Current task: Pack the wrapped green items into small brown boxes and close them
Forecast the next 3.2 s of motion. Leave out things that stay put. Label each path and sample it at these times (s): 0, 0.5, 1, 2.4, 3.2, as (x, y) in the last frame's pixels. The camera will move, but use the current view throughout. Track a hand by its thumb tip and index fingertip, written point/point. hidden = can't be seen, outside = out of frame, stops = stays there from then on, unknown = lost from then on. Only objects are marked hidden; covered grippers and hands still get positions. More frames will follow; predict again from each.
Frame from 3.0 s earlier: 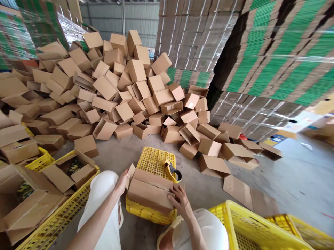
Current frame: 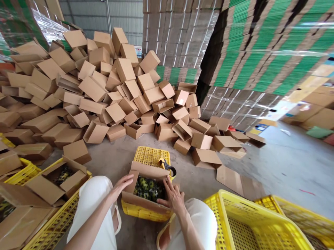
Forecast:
left hand: (131, 180)/(132, 175) (128, 189)/(131, 171) (131, 187)/(132, 170) (130, 180)/(130, 172) (133, 178)/(133, 173)
right hand: (161, 197)/(162, 179) (160, 198)/(161, 186) (170, 205)/(161, 190) (163, 188)/(162, 189) (164, 189)/(165, 185)

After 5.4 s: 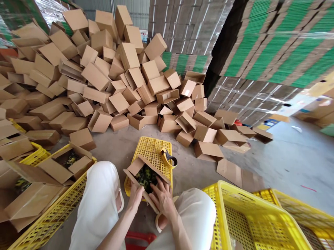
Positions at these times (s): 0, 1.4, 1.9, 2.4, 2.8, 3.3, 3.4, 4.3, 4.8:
small brown cardboard box of wrapped green items: (147, 181) (149, 183) (150, 175) stops
left hand: (140, 186)/(141, 179) (134, 183)/(131, 186) (130, 176)/(128, 174) unknown
right hand: (150, 193)/(151, 187) (163, 170)/(165, 161) (173, 174)/(175, 182) (172, 192)/(174, 175) (169, 178)/(176, 167) (166, 175)/(165, 176) (166, 178)/(164, 176) (164, 178)/(167, 168) (161, 178)/(169, 168)

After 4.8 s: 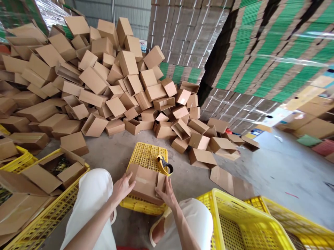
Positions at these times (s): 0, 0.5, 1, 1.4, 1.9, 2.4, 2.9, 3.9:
left hand: (133, 180)/(131, 172) (124, 172)/(123, 174) (126, 176)/(125, 176) (123, 189)/(129, 179) (125, 188)/(129, 173) unknown

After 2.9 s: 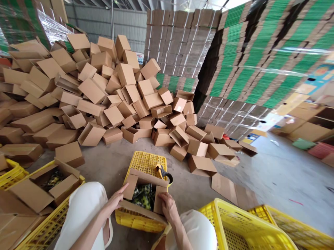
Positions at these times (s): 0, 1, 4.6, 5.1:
left hand: (124, 197)/(127, 183) (128, 190)/(124, 181) (131, 199)/(121, 182) unknown
right hand: (163, 203)/(156, 197) (164, 200)/(167, 183) (161, 198)/(161, 192) (161, 197)/(162, 193)

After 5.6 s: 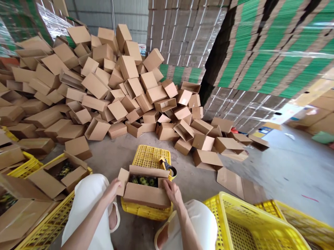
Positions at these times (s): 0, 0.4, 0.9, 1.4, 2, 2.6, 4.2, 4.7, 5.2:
left hand: (123, 183)/(122, 181) (121, 182)/(123, 180) (122, 184)/(121, 182) (122, 185)/(122, 184) (122, 172)/(128, 173) unknown
right hand: (163, 180)/(161, 185) (157, 189)/(156, 188) (174, 192)/(170, 175) (173, 200)/(164, 187) (166, 189)/(165, 183) (171, 186)/(174, 183) (167, 193)/(167, 185) (162, 194)/(170, 181) (158, 193)/(155, 184)

